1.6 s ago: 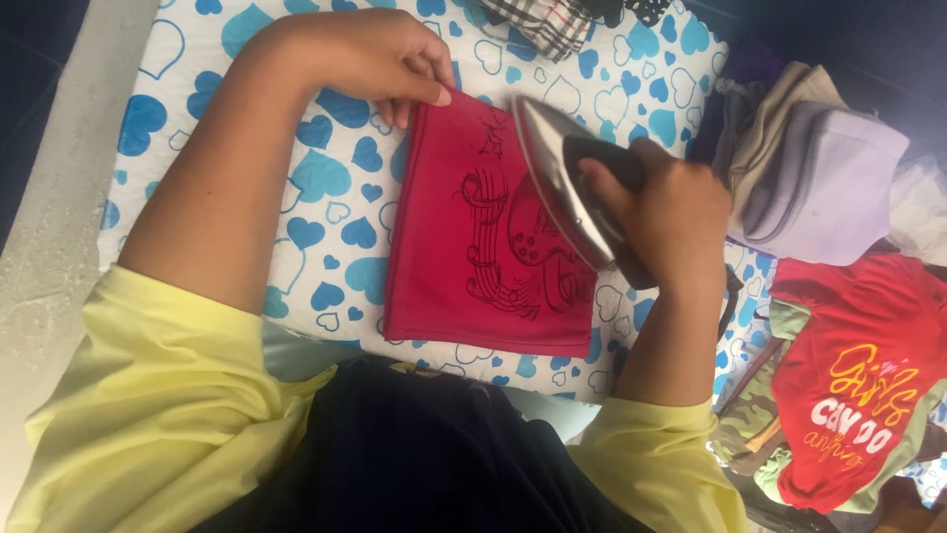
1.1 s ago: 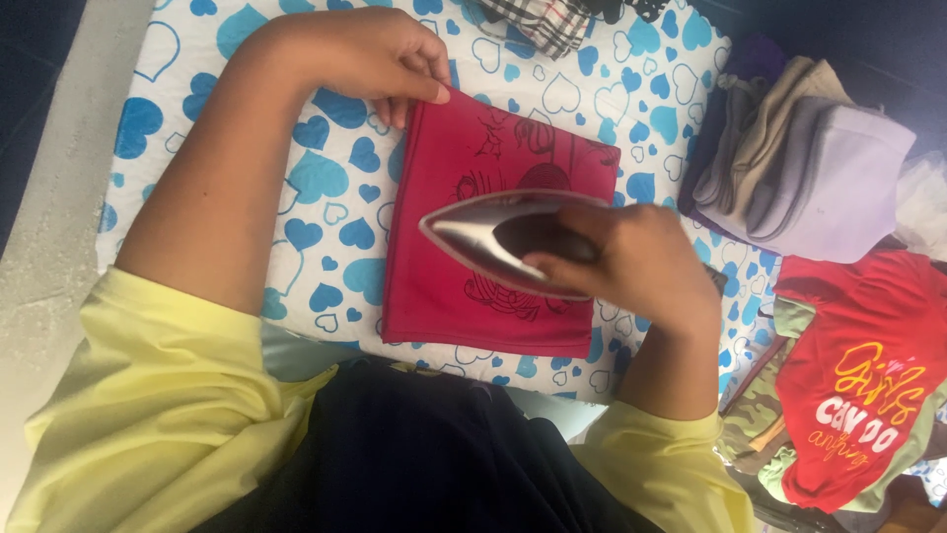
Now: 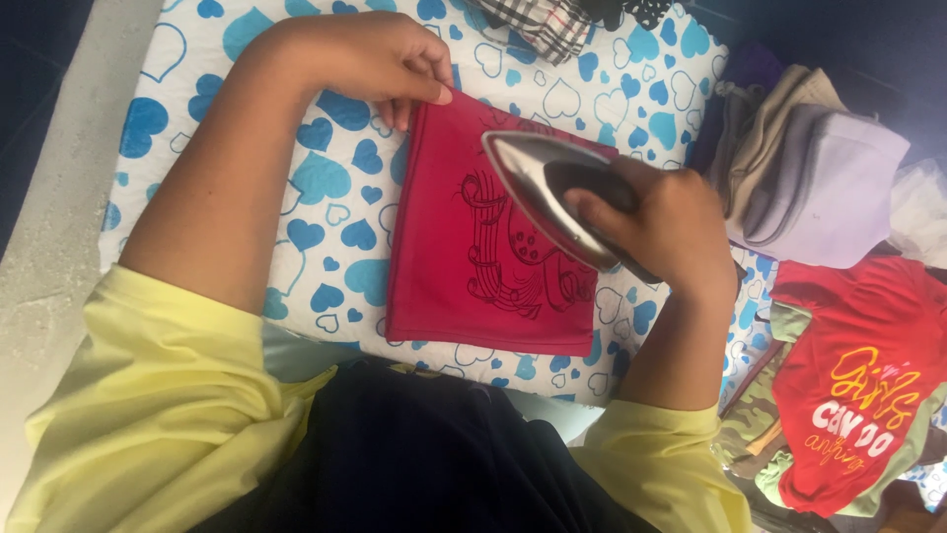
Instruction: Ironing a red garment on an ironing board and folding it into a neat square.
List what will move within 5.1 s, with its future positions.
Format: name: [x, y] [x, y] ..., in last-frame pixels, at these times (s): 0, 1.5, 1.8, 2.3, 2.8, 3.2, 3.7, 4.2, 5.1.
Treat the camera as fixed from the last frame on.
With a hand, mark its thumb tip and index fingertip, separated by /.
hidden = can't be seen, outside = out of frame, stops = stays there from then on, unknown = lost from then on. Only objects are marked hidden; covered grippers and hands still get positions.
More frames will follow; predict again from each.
black and silver clothes iron: [570, 197] [580, 191] [528, 229] [503, 261] [583, 184] [505, 269] [535, 222] [622, 257] [582, 258]
left hand: [448, 98]/[444, 103] [446, 99]/[443, 103] [451, 103]/[444, 104] [453, 105]/[446, 100] [447, 98]/[444, 107] [451, 108]/[444, 106] [448, 103]/[443, 105] [471, 86]/[462, 67] [517, 299]/[509, 198]
right hand: [578, 197]/[594, 169] [579, 171]/[627, 183] [535, 235]/[546, 194] [509, 261]/[526, 234] [587, 169]/[629, 182] [503, 292]/[515, 269] [538, 217]/[580, 197] [669, 271]/[678, 246] [619, 248]/[626, 210]

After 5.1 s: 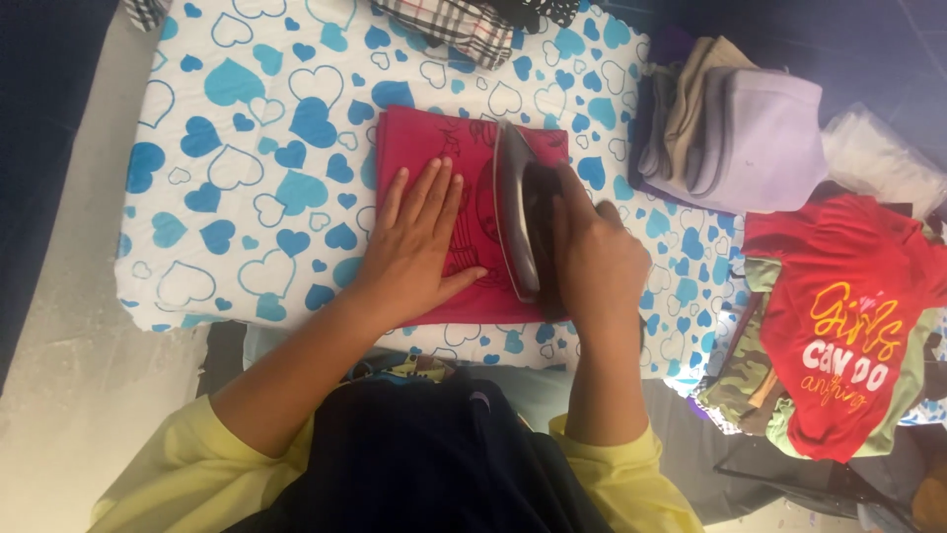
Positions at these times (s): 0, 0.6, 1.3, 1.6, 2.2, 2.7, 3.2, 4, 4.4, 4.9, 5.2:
black and silver clothes iron: [533, 219] [692, 257] [708, 283] [735, 274] [580, 298] [551, 256] [550, 256] [519, 261] [505, 266] [498, 287] [489, 285]
folded red garment with black print: [472, 218] [472, 218] [545, 285] [553, 298] [456, 255] [451, 257] stops
left hand: [487, 270]/[464, 181] [536, 301]/[558, 267] [550, 314]/[573, 272] [561, 229]/[573, 197] [497, 148]/[482, 122] [471, 123]/[492, 138] [485, 113]/[485, 111] [482, 117]/[483, 116] stops
right hand: [562, 204]/[562, 171] [735, 295]/[754, 274] [737, 332]/[756, 308] [742, 333]/[752, 308] [601, 289]/[610, 256] [572, 246]/[581, 214] [570, 244]/[581, 217] [540, 261]/[543, 227] [523, 270]/[521, 233] [509, 295]/[509, 259] [505, 297]/[502, 254]

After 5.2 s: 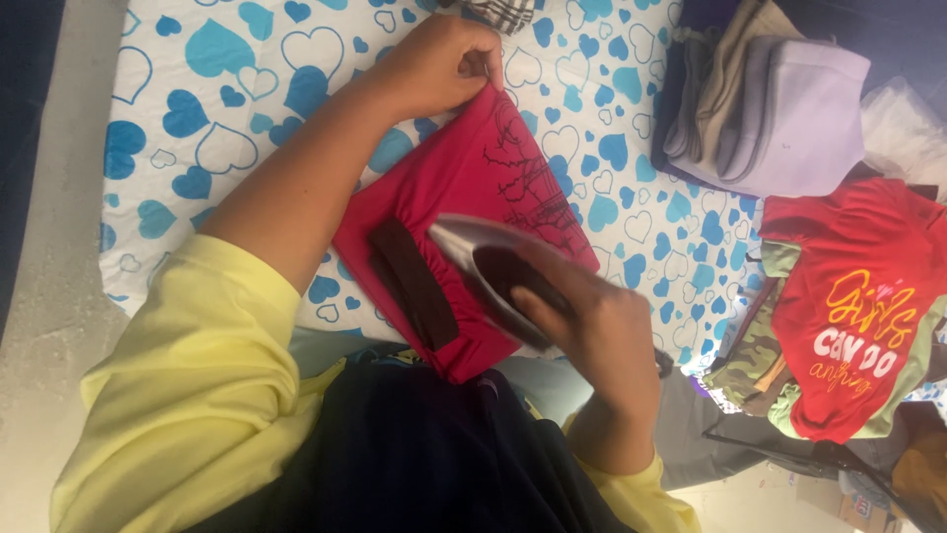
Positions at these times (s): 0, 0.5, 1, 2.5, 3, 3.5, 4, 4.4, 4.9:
black and silver clothes iron: [506, 278] [493, 279] [490, 277] [543, 236] [547, 229] [533, 237] [512, 256] [502, 262] [501, 263]
right hand: [523, 292]/[521, 245] [503, 287]/[513, 244] [500, 281]/[515, 245] [561, 230]/[583, 202] [565, 220]/[587, 204] [550, 229]/[566, 203] [533, 259]/[538, 229] [525, 271]/[530, 229] [519, 273]/[527, 233]

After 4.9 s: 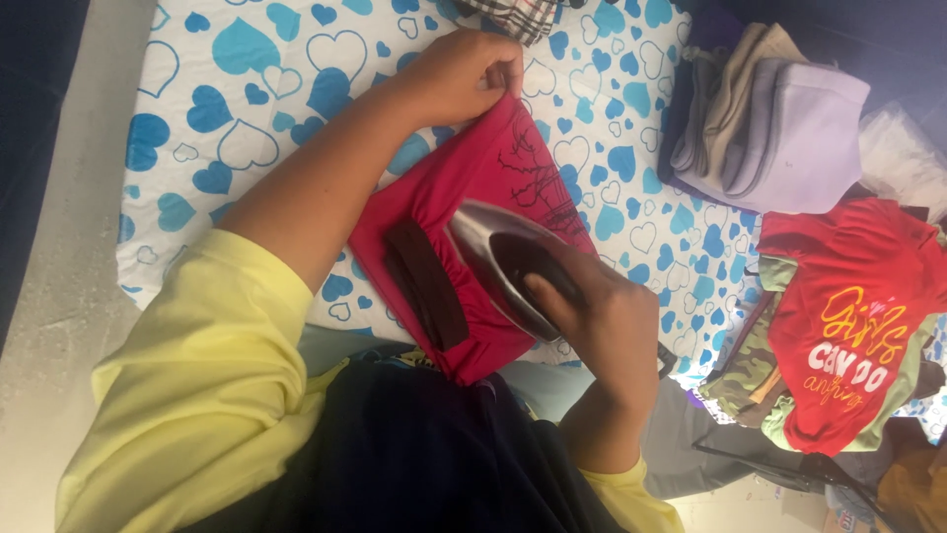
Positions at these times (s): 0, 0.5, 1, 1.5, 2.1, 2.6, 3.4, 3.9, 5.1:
black and silver clothes iron: [516, 268] [532, 265] [567, 270] [566, 257] [554, 251] [536, 294] [535, 305] [532, 288] [524, 299]
left hand: [506, 96]/[513, 96] [507, 96]/[513, 95] [504, 121]/[506, 99] [473, 253]/[458, 176] [471, 252]/[463, 179] [452, 249]/[466, 179] [442, 270]/[463, 241] [442, 349]/[466, 334] [428, 249]/[402, 231]
right hand: [533, 279]/[543, 239] [552, 269]/[564, 238] [588, 267]/[603, 245] [583, 247]/[611, 226] [565, 242]/[592, 224] [552, 299]/[571, 276] [549, 313]/[563, 292] [546, 292]/[561, 274] [534, 307]/[551, 280]

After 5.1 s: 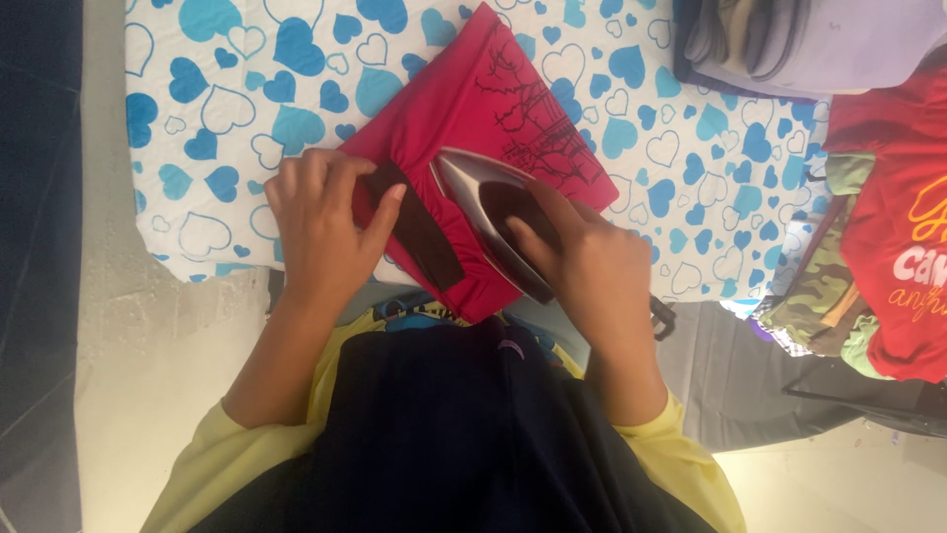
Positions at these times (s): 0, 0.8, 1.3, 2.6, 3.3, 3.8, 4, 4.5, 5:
black and silver clothes iron: [505, 222] [489, 213] [535, 225] [546, 155] [543, 194] [532, 216] [559, 190] [783, 140] [682, 229]
folded red garment with black print: [471, 167] [471, 167] [471, 167] [471, 167] [471, 167] [471, 167] [471, 167] [481, 176] [498, 109]
left hand: [403, 183]/[376, 169] [385, 176]/[374, 190] [387, 175]/[374, 190] [379, 178]/[367, 188] [380, 170]/[376, 177] [374, 183]/[370, 188] [402, 165]/[359, 121] [439, 171]/[402, 123] [536, 15]/outside
right hand: [515, 228]/[534, 198] [495, 215]/[515, 191] [547, 233]/[568, 208] [563, 148]/[588, 123] [523, 197]/[551, 168] [509, 224]/[545, 198] [576, 207]/[607, 166] [808, 196]/[798, 176] [731, 277]/[699, 256]

